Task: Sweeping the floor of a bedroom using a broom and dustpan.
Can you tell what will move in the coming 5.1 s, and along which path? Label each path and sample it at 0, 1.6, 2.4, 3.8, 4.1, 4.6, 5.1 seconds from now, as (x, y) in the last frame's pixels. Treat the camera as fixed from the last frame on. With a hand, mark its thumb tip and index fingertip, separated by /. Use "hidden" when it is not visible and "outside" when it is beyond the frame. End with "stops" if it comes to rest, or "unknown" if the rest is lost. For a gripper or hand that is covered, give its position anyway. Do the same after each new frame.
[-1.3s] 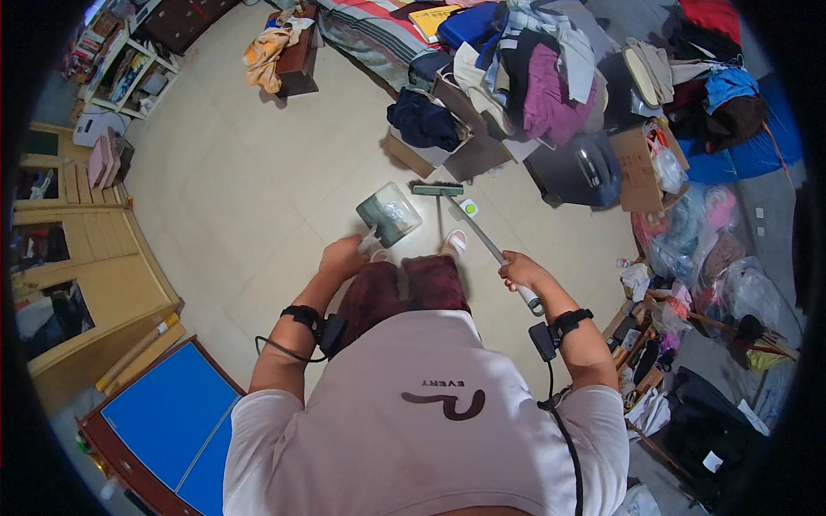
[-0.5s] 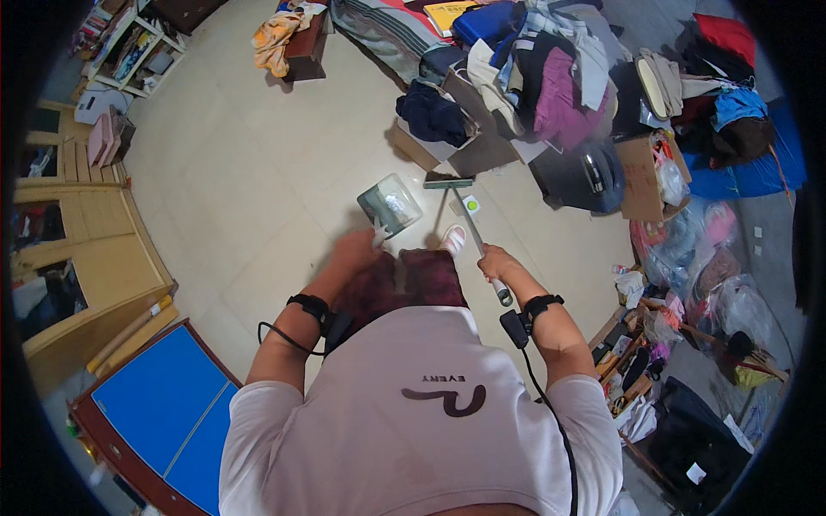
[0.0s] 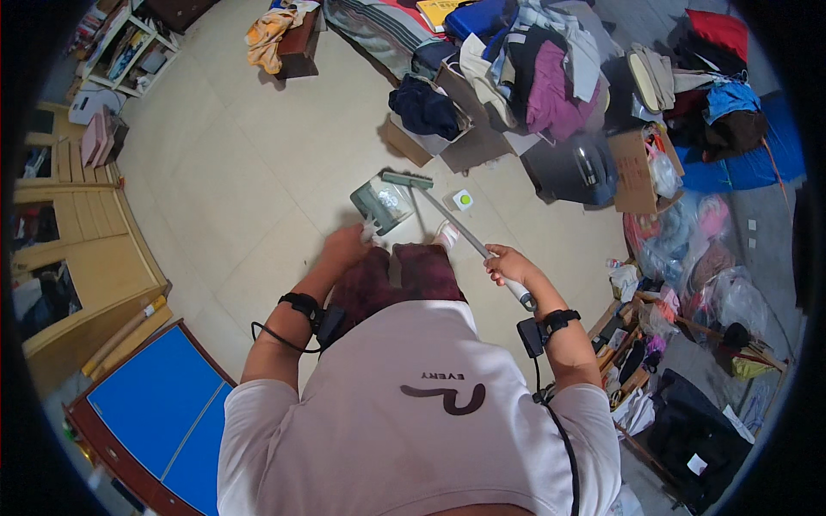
green broom with gray handle: (454, 222) (429, 220) (423, 224) (372, 200) (368, 208) (357, 217) (362, 210)
green long-handled dustpan: (381, 206) (357, 206) (370, 198) (399, 162) (391, 171) (384, 177) (386, 168)
left hand: (371, 242)/(361, 236) (337, 235)/(325, 233) (337, 236)/(325, 235) (352, 238)/(334, 236) (334, 259)/(306, 255) (307, 266)/(281, 270) (328, 256)/(302, 262)
right hand: (487, 265)/(484, 248) (440, 249)/(442, 250) (434, 250)/(436, 249) (459, 211)/(463, 208) (461, 211)/(474, 202) (463, 201)/(466, 199) (449, 175)/(453, 168)

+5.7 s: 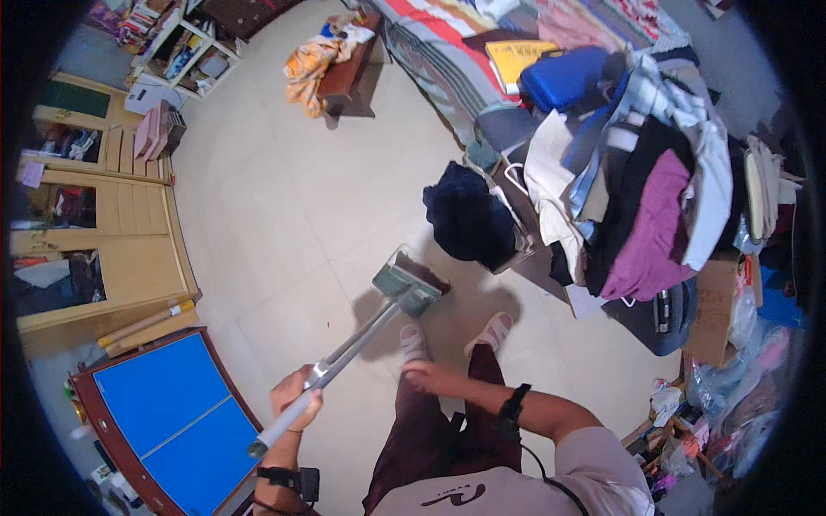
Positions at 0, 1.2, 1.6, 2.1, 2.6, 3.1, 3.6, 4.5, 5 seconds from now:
green broom with gray handle: (361, 341) (402, 399) (462, 423) (497, 406) (505, 438) (478, 426) (512, 427) (589, 411) (571, 418)
green long-handled dustpan: (408, 284) (380, 355) (393, 360) (435, 384) (429, 380) (428, 386) (424, 388) (514, 406) (551, 390)
left hand: (323, 388)/(309, 370) (366, 409)/(362, 374) (349, 379)/(337, 372) (375, 389)/(362, 382) (375, 388)/(362, 382) (394, 403)/(377, 390) (391, 406)/(375, 396) (478, 425)/(457, 416) (512, 412)/(490, 407)
right hand: (410, 377)/(404, 368) (396, 406)/(395, 411) (479, 470)/(480, 458) (476, 439)/(477, 434) (504, 475)/(506, 468) (473, 457)/(477, 445) (508, 462)/(511, 454) (575, 436)/(576, 432) (572, 457)/(571, 441)

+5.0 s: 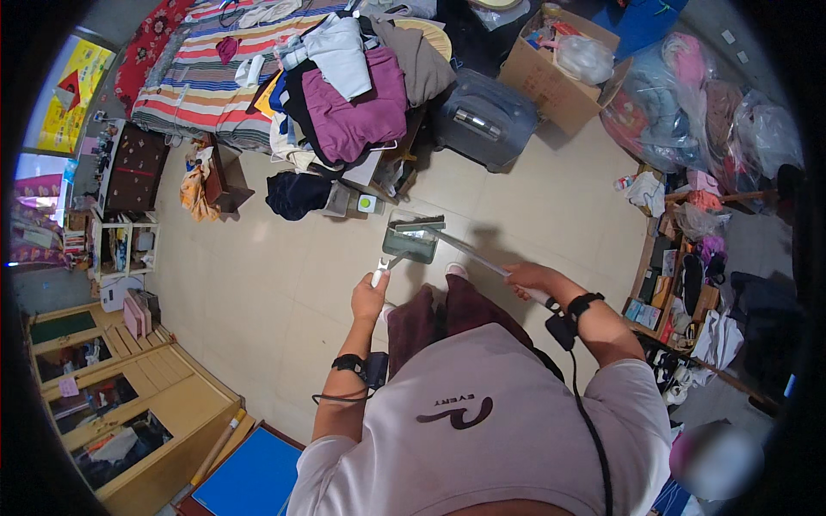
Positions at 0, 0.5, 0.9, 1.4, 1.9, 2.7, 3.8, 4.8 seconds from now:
green broom with gray handle: (470, 253) (479, 195) (475, 227) (478, 266) (485, 232) (466, 296) (460, 320) (541, 231)
green long-handled dustpan: (410, 241) (418, 232) (416, 233) (405, 246) (411, 250) (405, 254) (396, 247) (446, 243)
left hand: (387, 273)/(379, 284) (385, 278)/(376, 287) (380, 275)/(372, 284) (383, 275)/(377, 284) (395, 272)/(384, 275) (396, 275)/(383, 275) (357, 276)/(359, 286) (409, 273)/(401, 280)
right hand: (506, 282)/(500, 272) (491, 233)/(491, 227) (496, 280)/(496, 268) (528, 303)/(520, 288) (494, 273)/(492, 266) (502, 344)/(501, 328) (532, 396)/(531, 376) (555, 278)/(551, 266)

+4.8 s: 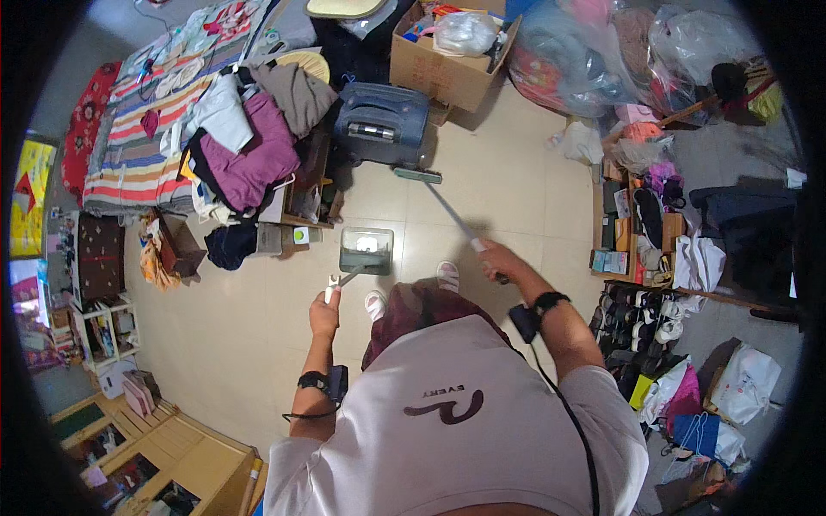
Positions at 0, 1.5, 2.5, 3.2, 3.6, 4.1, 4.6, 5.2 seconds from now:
green broom with gray handle: (453, 214) (496, 204) (517, 211) (532, 178) (558, 158) (537, 155) (555, 119) (557, 122)
green long-handled dustpan: (365, 253) (413, 217) (443, 202) (492, 172) (506, 151) (505, 138) (500, 134) (517, 117)
left hand: (336, 290)/(334, 298) (400, 254)/(391, 266) (425, 239)/(413, 252) (472, 197)/(465, 215) (475, 179)/(472, 193) (489, 152)/(476, 166) (491, 159)/(473, 169) (505, 131)/(487, 145)
right hand: (479, 256)/(475, 245) (546, 245)/(538, 244) (565, 255)/(553, 243) (565, 213)/(556, 206) (595, 193)/(584, 189) (567, 188)/(560, 186) (583, 160)/(577, 158) (593, 158)/(585, 154)

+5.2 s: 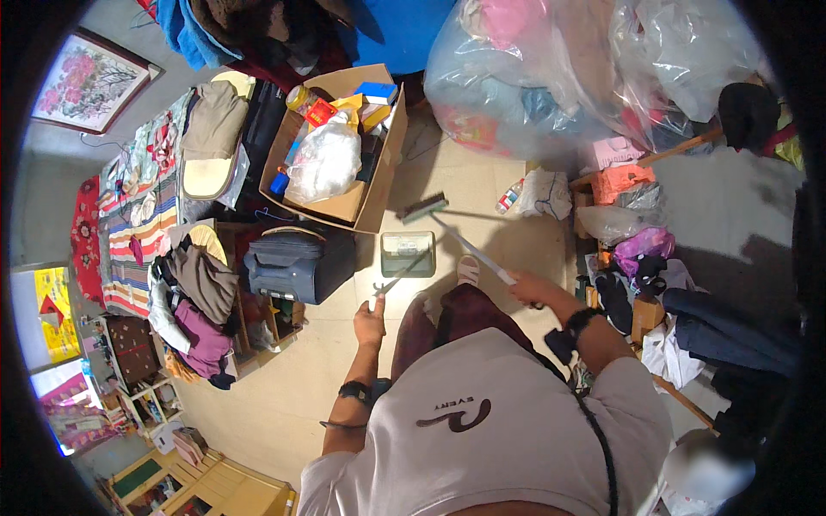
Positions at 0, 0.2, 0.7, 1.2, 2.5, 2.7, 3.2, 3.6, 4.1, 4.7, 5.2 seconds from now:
green broom with gray handle: (465, 243) (487, 251) (470, 184) (495, 258) (531, 218) (504, 264) (527, 278) (494, 276) (505, 255) (519, 271) (508, 249)
green long-handled dustpan: (407, 257) (414, 253) (431, 247) (429, 248) (459, 248) (452, 252) (446, 257) (441, 264) (435, 267) (452, 258) (454, 261)
small plastic bottle with red label: (510, 197) (510, 197) (510, 197) (510, 197) (510, 197) (510, 197) (510, 197) (489, 204) (462, 197) (441, 223) (443, 219)
left hand: (381, 297)/(372, 304) (388, 292)/(385, 305) (399, 284)/(396, 295) (406, 282)/(394, 290) (431, 284)/(413, 283) (426, 284)/(409, 284) (418, 285)/(402, 283) (418, 286)/(403, 283) (416, 287)/(401, 290) (428, 286)/(414, 293) (432, 294)/(413, 298)
right hand: (509, 288)/(505, 276) (541, 283)/(534, 266) (489, 225)/(485, 219) (546, 297)/(537, 279) (538, 264)/(537, 256) (522, 308)/(516, 298) (539, 343)/(540, 325) (507, 326)/(507, 312) (515, 310)/(519, 292) (553, 324)/(550, 308) (549, 300)/(544, 283)

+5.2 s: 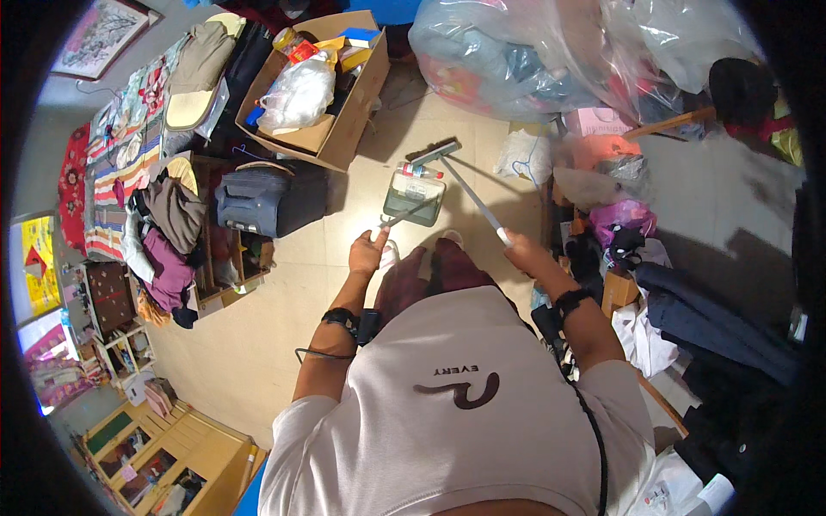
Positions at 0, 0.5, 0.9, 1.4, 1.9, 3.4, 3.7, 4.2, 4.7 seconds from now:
green broom with gray handle: (470, 192) (484, 221) (475, 218) (498, 184) (498, 220) (542, 267) (522, 280) (531, 325) (517, 327)
green long-handled dustpan: (413, 200) (406, 203) (410, 203) (418, 200) (439, 198) (451, 243) (466, 260) (472, 273) (493, 296)
small plastic bottle with red label: (417, 170) (416, 197) (418, 198) (419, 202) (431, 200) (443, 228) (451, 238) (450, 243) (474, 266)
left hand: (386, 229)/(370, 235) (388, 232)/(374, 238) (393, 235)/(380, 242) (393, 238)/(379, 245) (396, 234)/(382, 246) (415, 262)/(397, 256) (431, 272)/(415, 278) (433, 288)/(416, 289) (449, 305)/(431, 302)
right hand: (508, 250)/(506, 232) (535, 272)/(528, 256) (507, 269)/(502, 257) (526, 235)/(524, 219) (517, 273)/(512, 259) (529, 320)/(536, 307) (509, 328)/(511, 319) (542, 377)/(538, 362) (522, 362)/(518, 353)

